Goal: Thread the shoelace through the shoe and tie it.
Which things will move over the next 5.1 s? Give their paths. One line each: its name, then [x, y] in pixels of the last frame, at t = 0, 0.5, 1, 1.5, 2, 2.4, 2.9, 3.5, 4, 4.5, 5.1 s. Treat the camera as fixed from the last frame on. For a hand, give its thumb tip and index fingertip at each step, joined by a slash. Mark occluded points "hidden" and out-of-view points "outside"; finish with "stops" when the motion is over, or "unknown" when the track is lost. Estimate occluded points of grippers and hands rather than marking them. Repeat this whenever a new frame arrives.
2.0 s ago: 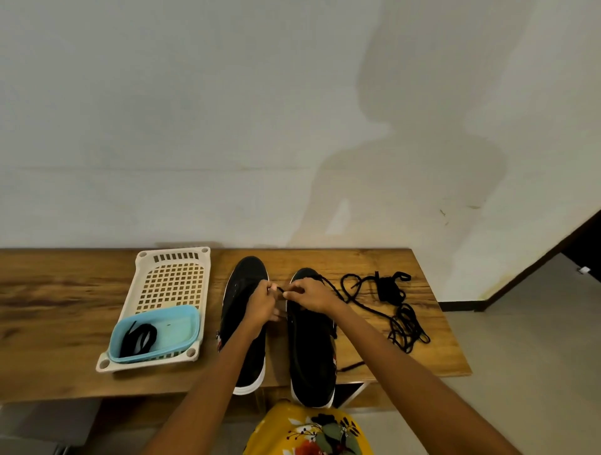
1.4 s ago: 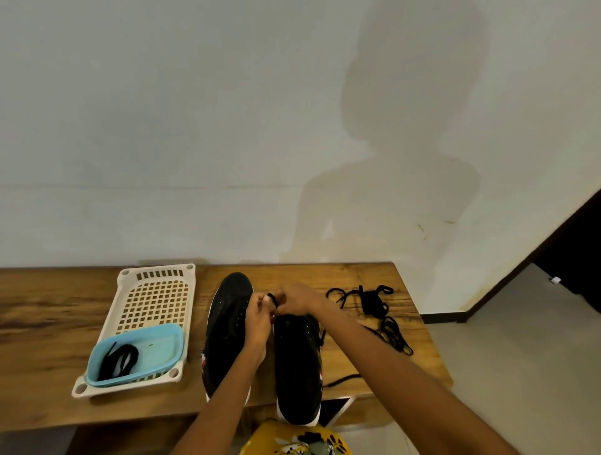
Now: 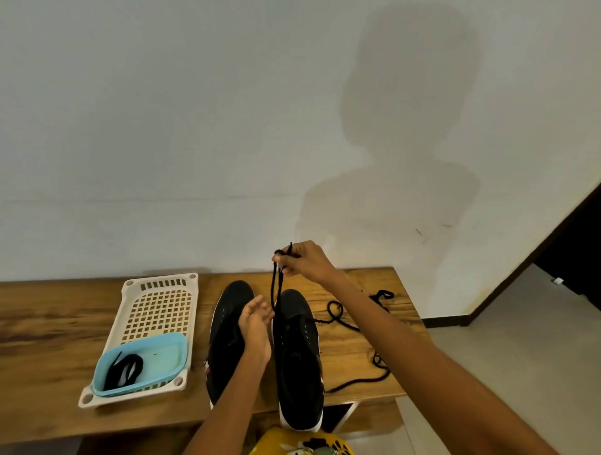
black shoelace: [279, 296] [287, 299] [309, 274] [330, 227] [358, 196] [339, 243] [326, 335] [327, 358] [327, 333] [312, 329] [326, 362]
black sneaker with white sole: [300, 360] [300, 360] [300, 360] [300, 360] [300, 360] [300, 360] [300, 360] [300, 360] [300, 360] [312, 354] [311, 354]
left hand: [266, 308]/[266, 297] [287, 260]/[294, 265] [304, 210]/[308, 226] [325, 81]/[337, 95] outside [345, 56]/[362, 73] [280, 296]/[282, 301] [268, 313]/[268, 306] [262, 285]/[259, 300] [296, 316]/[300, 321] [305, 325]/[308, 327]
right hand: [275, 258]/[276, 260] [298, 269]/[300, 256] [310, 258]/[319, 277] [357, 86]/[341, 112] outside [420, 31]/[421, 34] [319, 292]/[316, 295] [307, 314]/[311, 316] [336, 314]/[331, 319] [296, 328]/[302, 332] [322, 327]/[305, 328]

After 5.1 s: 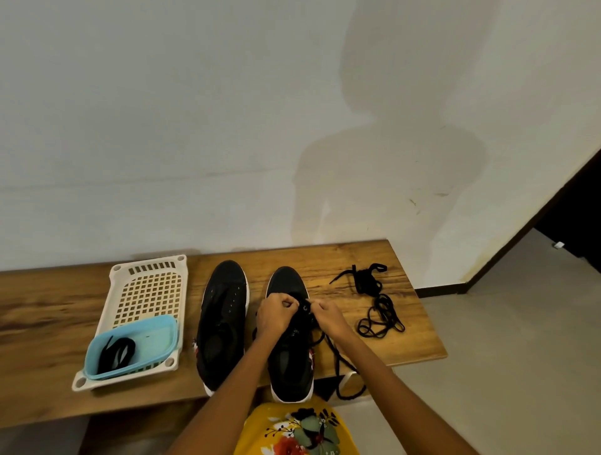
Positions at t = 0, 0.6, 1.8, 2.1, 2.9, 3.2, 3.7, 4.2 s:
black shoelace: [317, 338] [315, 316] [319, 289] [320, 309] [329, 316] [328, 316] [330, 313] [268, 291]
black sneaker with white sole: [290, 336] [290, 334] [292, 349] [290, 342] stops
left hand: [295, 303]/[299, 305] [293, 300]/[303, 300] [288, 303]/[283, 289] [291, 325]/[277, 304] [265, 320]/[268, 308] [266, 319]/[268, 306] [268, 303]/[271, 307] [273, 297]/[279, 291]
right hand: [312, 304]/[295, 305] [317, 272]/[312, 281] [318, 224]/[319, 235] [327, 276]/[328, 281] [280, 304]/[278, 304] [277, 307]/[272, 306] [278, 304]/[277, 300] [250, 222]/[253, 228]

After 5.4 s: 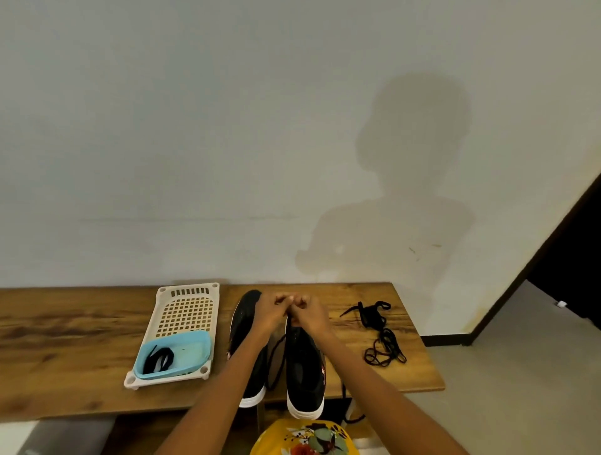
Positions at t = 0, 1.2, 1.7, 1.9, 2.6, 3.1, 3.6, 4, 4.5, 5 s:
black shoelace: [285, 336] [317, 342] [318, 338] [318, 335] [328, 309] [333, 329] [328, 346] [304, 339] [295, 341] [296, 335]
left hand: [291, 299]/[296, 296] [310, 334]/[313, 339] [313, 334]/[313, 336] [312, 335]/[313, 323] [339, 274]/[339, 280] [306, 318]/[303, 308] [294, 336]/[298, 331] [297, 341]/[297, 337] [289, 344]/[289, 338] [291, 334]/[295, 337]
right hand: [288, 303]/[287, 312] [321, 348]/[312, 342] [323, 336]/[315, 342] [321, 330]/[318, 338] [355, 274]/[347, 272] [342, 304]/[342, 304] [318, 328]/[322, 331] [307, 340]/[304, 337] [300, 339]/[297, 339] [301, 341]/[295, 334]

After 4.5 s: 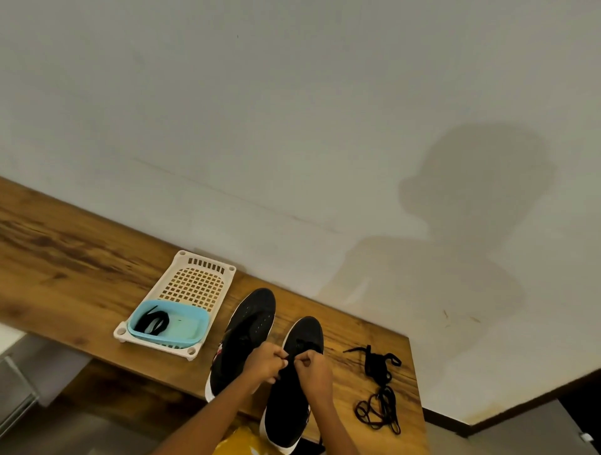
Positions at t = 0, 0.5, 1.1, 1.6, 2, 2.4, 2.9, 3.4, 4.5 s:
black shoelace: [291, 359] [295, 355] [306, 321] [301, 335] [295, 346] [315, 359] [324, 378] [326, 376] [297, 363]
left hand: [285, 361]/[286, 354] [290, 351]/[293, 357] [302, 348]/[308, 346] [274, 317]/[284, 314] [290, 338]/[298, 352] [280, 349]/[288, 346] [292, 335]/[292, 338] [302, 341]/[294, 342] [292, 349]/[294, 348]
right hand: [297, 360]/[293, 359] [297, 363]/[295, 353] [331, 254]/[323, 257] [327, 298]/[323, 303] [282, 350]/[288, 351] [329, 353]/[323, 351] [329, 371]/[331, 378] [320, 337]/[319, 331] [301, 349]/[306, 349]

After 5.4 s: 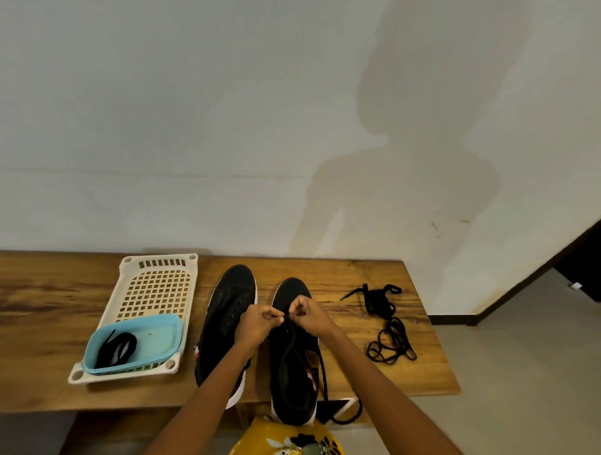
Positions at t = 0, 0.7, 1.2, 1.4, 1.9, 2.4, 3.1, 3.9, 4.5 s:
black shoelace: [293, 334] [281, 302] [273, 243] [262, 243] [277, 286] [281, 305] [303, 319] [310, 324] [318, 309]
left hand: [283, 321]/[285, 317] [279, 277]/[283, 274] [276, 256]/[280, 261] [261, 218]/[268, 223] [282, 263]/[284, 259] [280, 299]/[282, 294] [304, 317]/[307, 316] [306, 321]/[306, 326] [302, 307]/[310, 300]
right hand: [291, 316]/[290, 313] [276, 290]/[291, 304] [315, 133]/[312, 140] [308, 190]/[307, 190] [281, 266]/[281, 267] [296, 322]/[301, 321] [316, 323]/[324, 333] [318, 324]/[319, 336] [327, 296]/[323, 302]

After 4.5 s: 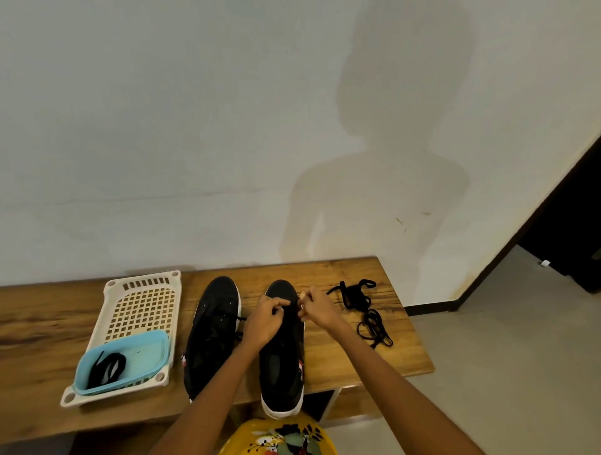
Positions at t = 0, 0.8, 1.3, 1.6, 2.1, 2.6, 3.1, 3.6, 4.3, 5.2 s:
black shoelace: [296, 308] [288, 260] [318, 279] [316, 307] [312, 337] [331, 326] [328, 322] [265, 311] [245, 246] [253, 305]
left hand: [281, 308]/[289, 301] [298, 223]/[304, 220] [238, 310]/[247, 315] [267, 315]/[261, 332] [279, 330]/[269, 329] [256, 330]/[261, 327] [257, 324]/[265, 326] [259, 303]/[264, 308] [260, 293]/[262, 308] [253, 286]/[260, 287]
right hand: [303, 295]/[300, 301] [294, 260]/[280, 262] [329, 253]/[321, 258] [323, 292]/[321, 302] [294, 306]/[291, 304] [274, 323]/[268, 324] [273, 323]/[270, 324] [265, 314]/[265, 317] [237, 140]/[229, 145] [256, 285]/[257, 290]

